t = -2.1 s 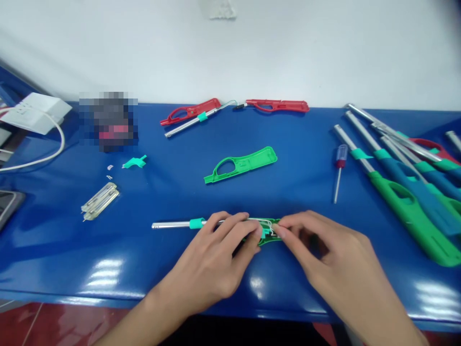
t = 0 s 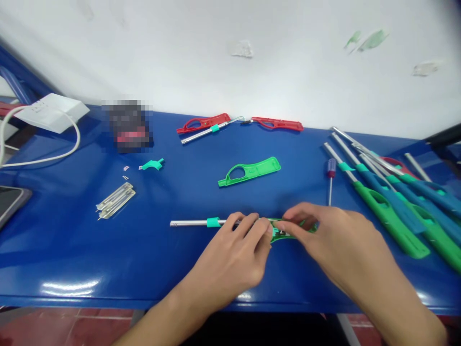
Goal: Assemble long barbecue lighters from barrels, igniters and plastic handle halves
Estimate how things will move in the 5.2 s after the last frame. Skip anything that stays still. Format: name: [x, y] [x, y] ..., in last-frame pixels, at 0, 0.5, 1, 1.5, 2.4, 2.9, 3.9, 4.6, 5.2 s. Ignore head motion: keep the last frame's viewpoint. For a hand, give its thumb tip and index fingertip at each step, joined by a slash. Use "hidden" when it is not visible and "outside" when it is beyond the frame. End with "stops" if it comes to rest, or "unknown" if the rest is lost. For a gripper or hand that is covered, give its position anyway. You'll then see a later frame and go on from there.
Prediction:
right hand: [277, 222]/[285, 223] [280, 219]/[282, 227] [279, 221]/[280, 232] [279, 222]/[282, 232] [281, 228]/[287, 234] [275, 227]/[284, 231] [273, 223]/[273, 223] [291, 223]/[284, 227] [284, 222]/[278, 230]

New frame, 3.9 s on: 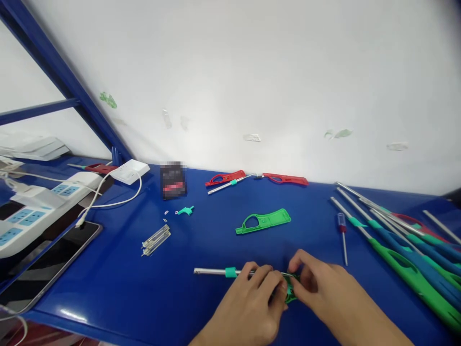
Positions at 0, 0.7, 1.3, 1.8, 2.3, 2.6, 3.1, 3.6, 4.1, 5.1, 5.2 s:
right hand: [292, 278]/[292, 279] [308, 279]/[302, 284] [301, 278]/[297, 288] [301, 274]/[297, 287] [293, 275]/[298, 288] [296, 275]/[300, 290] [295, 277]/[301, 287] [297, 276]/[303, 288] [295, 272]/[300, 284] [309, 275]/[299, 277] [311, 276]/[300, 277]

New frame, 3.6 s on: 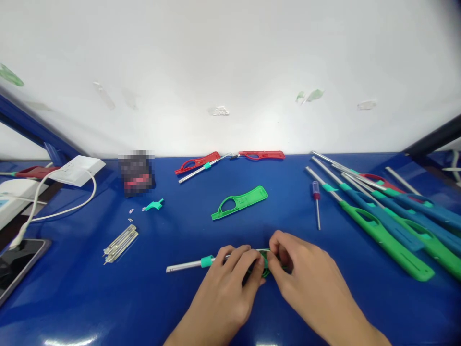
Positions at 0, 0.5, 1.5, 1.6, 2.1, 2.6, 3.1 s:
left hand: [262, 273]/[267, 261] [264, 274]/[268, 260] [263, 273]/[267, 263] [261, 270]/[266, 262] [256, 271]/[264, 262] [260, 273]/[267, 261] [242, 264]/[253, 255]
right hand: [273, 250]/[278, 260] [270, 247]/[276, 257] [283, 248]/[274, 251] [285, 249]/[275, 252] [282, 271]/[266, 259] [284, 273]/[265, 260] [273, 277]/[258, 257]

